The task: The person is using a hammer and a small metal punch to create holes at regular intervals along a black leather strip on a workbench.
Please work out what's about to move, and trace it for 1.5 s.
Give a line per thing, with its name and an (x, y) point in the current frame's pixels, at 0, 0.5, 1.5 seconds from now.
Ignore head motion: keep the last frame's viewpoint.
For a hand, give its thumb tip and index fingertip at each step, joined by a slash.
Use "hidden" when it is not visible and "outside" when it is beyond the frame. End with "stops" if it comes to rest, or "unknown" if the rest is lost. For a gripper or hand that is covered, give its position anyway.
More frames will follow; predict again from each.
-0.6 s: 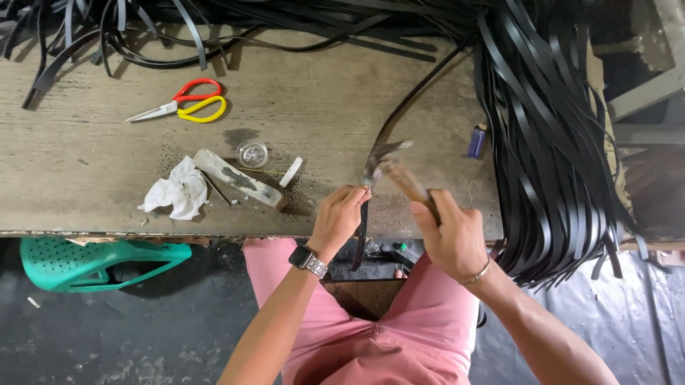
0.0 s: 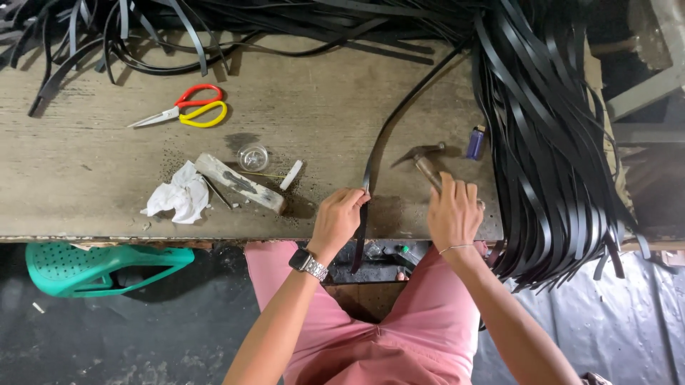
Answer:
small metal punch: (366, 188) (326, 178) (345, 215)
black leather strip: (382, 132) (382, 132) (408, 130)
left hand: (368, 194)/(365, 199) (328, 178)/(339, 187) (353, 219)/(354, 236)
right hand: (434, 190)/(443, 176) (364, 208)/(363, 192) (406, 191)/(400, 189)

